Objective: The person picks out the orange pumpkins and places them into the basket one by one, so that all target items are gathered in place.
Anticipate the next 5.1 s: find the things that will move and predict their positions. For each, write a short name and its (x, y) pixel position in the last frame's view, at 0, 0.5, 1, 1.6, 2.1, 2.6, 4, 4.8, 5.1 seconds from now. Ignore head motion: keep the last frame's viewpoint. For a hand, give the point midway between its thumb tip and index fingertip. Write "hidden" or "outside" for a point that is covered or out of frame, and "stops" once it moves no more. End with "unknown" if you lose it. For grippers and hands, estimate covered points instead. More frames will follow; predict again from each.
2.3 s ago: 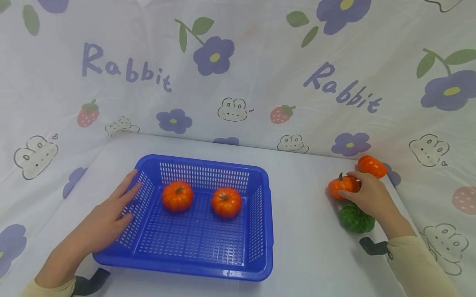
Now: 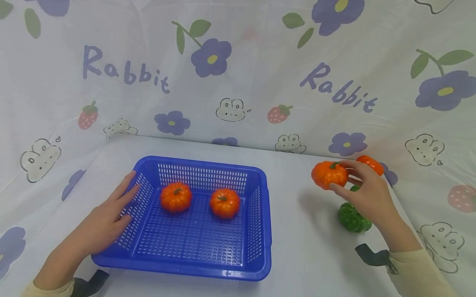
small orange pumpkin: (329, 175) (324, 174) (321, 174) (317, 175) (310, 177) (303, 179) (271, 190) (250, 200) (244, 207)
right hand: (330, 173) (326, 173) (323, 173) (318, 173) (312, 176) (307, 177) (277, 187) (258, 195) (252, 202)

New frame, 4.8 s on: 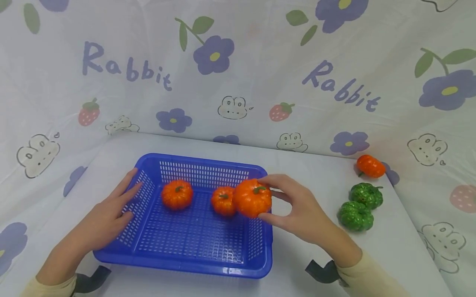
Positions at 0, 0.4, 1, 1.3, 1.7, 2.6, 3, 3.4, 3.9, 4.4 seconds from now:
small orange pumpkin: (252, 198) (246, 205) (236, 216) (232, 218) (227, 224) (222, 238) stops
right hand: (260, 193) (254, 200) (244, 210) (240, 213) (236, 218) (232, 232) (232, 232) (227, 227) stops

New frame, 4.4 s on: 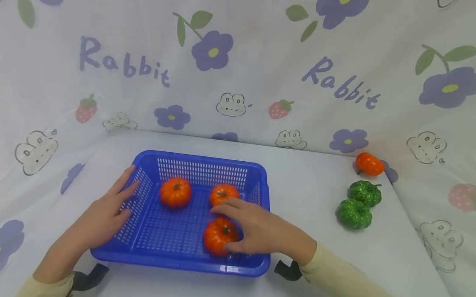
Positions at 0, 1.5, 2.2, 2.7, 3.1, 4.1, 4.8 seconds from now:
right hand: (222, 222) (248, 194) (267, 183) (277, 178) (286, 175) (306, 171) (316, 170)

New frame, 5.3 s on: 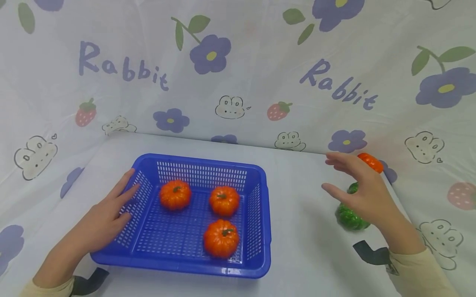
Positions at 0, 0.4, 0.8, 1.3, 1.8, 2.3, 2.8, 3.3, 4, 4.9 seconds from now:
right hand: (321, 170) (327, 169) (331, 168) (336, 166) (345, 165) (352, 162) (364, 160) (370, 160) (375, 161) (376, 160)

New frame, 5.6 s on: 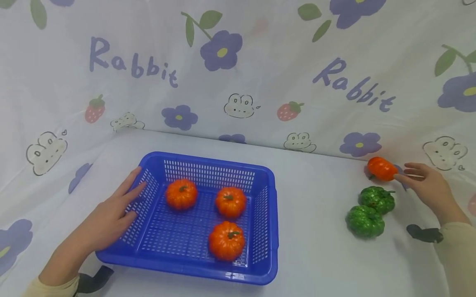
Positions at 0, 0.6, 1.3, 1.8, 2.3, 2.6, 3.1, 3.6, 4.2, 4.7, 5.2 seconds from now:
small orange pumpkin: (382, 168) (382, 168) (382, 168) (381, 168) (379, 166) (377, 166) (368, 166) (360, 169) (356, 175) (352, 178) (352, 178)
right hand: (392, 167) (388, 169) (383, 172) (381, 172) unknown

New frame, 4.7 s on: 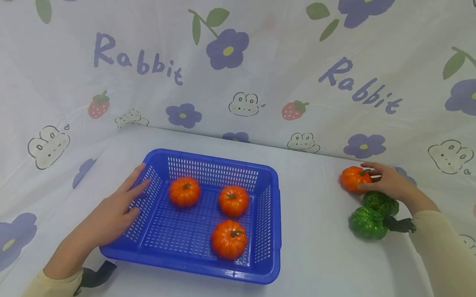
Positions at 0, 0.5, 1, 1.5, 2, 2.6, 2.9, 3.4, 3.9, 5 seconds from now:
small orange pumpkin: (356, 179) (355, 179) (357, 172) (357, 166) (357, 162) (352, 162) (348, 163) (344, 160) (334, 160) (310, 167)
right hand: (352, 173) (352, 176) (355, 170) (357, 164) (355, 161) (350, 160) (348, 160) (344, 159) (336, 160) (313, 165)

